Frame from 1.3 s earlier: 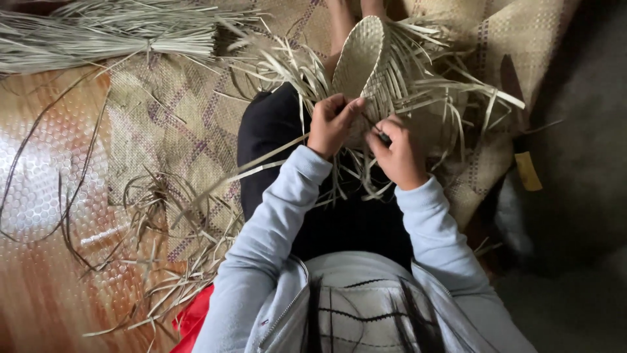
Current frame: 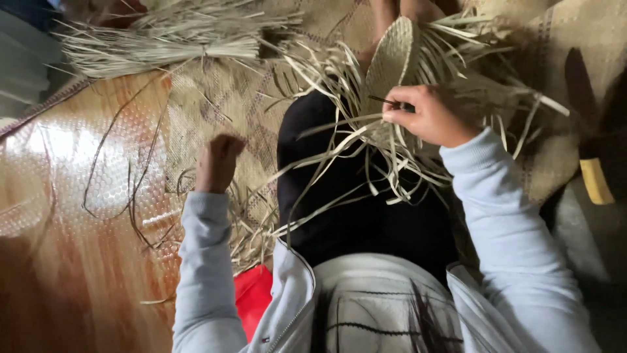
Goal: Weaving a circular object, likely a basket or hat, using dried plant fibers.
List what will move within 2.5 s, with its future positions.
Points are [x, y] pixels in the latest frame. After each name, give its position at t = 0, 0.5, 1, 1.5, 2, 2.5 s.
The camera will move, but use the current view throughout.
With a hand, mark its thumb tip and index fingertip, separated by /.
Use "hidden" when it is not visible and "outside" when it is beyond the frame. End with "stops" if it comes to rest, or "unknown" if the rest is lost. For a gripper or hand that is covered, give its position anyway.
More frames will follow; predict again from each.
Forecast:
partly woven straw basket: [394, 83] [398, 76] [394, 89] [370, 76] [408, 89] [410, 86]
small dark-handled awl: [394, 103] [393, 109] [396, 113] [405, 118] [443, 132] [439, 141]
left hand: [239, 142]/[241, 141] [371, 122]/[373, 117] [300, 107]/[299, 105] [377, 124]/[383, 117] [414, 143]/[418, 140] [416, 145]/[416, 133]
right hand: [387, 119]/[389, 116] [389, 116]/[382, 114] [383, 126]/[382, 126] [382, 122]/[389, 116] [414, 144]/[422, 140] [417, 143]/[419, 146]

